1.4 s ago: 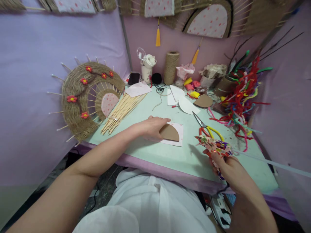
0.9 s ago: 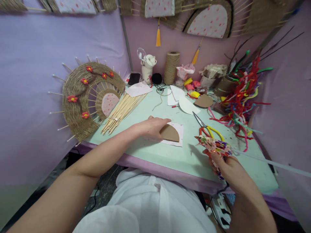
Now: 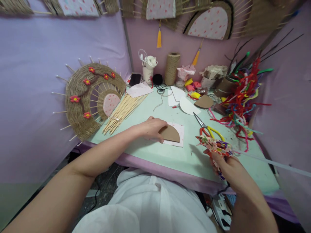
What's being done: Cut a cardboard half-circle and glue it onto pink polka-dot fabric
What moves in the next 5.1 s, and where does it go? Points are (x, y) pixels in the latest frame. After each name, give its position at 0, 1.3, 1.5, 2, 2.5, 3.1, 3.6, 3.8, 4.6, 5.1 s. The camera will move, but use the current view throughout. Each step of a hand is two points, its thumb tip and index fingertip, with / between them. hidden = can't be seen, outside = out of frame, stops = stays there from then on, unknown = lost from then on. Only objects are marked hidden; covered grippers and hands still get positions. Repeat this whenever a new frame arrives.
floral-wrapped hot glue gun: (216, 148) (235, 152) (242, 151) (249, 152) (243, 151) (247, 150) (250, 149) (245, 147) (247, 149) (243, 149)
brown cardboard half-circle: (169, 133) (173, 142) (173, 142) (173, 142) (173, 142) (173, 142) (166, 136) (160, 122) (155, 107) (155, 107)
pink polka-dot fabric piece: (180, 133) (180, 133) (180, 133) (180, 133) (180, 133) (180, 133) (181, 133) (175, 122) (171, 98) (171, 98)
brown cardboard half-circle: (204, 102) (204, 102) (204, 102) (204, 102) (204, 102) (204, 102) (204, 102) (204, 102) (207, 100) (203, 85)
left hand: (164, 139)/(166, 130) (175, 154)/(176, 130) (177, 148)/(179, 126) (177, 149)/(182, 130) (170, 147)/(172, 126) (151, 114)/(149, 108) (153, 120)/(153, 119) (147, 107)/(148, 106) (209, 101)/(206, 98) (197, 84)/(197, 96)
right hand: (209, 150)/(209, 162) (224, 152)/(217, 157) (233, 151)/(224, 155) (238, 152)/(227, 155) (232, 151)/(226, 160) (238, 149)/(231, 156) (237, 149)/(241, 165) (234, 149)/(238, 163) (240, 148)/(236, 161) (234, 149)/(233, 163)

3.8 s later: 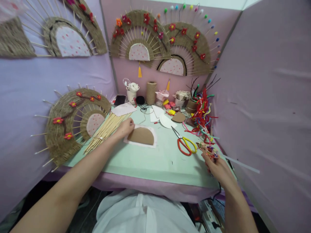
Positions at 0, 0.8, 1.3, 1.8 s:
floral-wrapped hot glue gun: (208, 151) (210, 151) (207, 152) (199, 152)
brown cardboard half-circle: (141, 136) (137, 124) stops
pink polka-dot fabric piece: (155, 135) (144, 118) stops
brown cardboard half-circle: (178, 118) (181, 116) (174, 106) (133, 122)
left hand: (132, 125)/(133, 124) (182, 117)/(180, 115) (170, 105)/(171, 113) (135, 129)/(129, 119)
right hand: (202, 153)/(207, 165) (205, 152)/(205, 163) (201, 153)/(203, 165) (194, 154)/(200, 167)

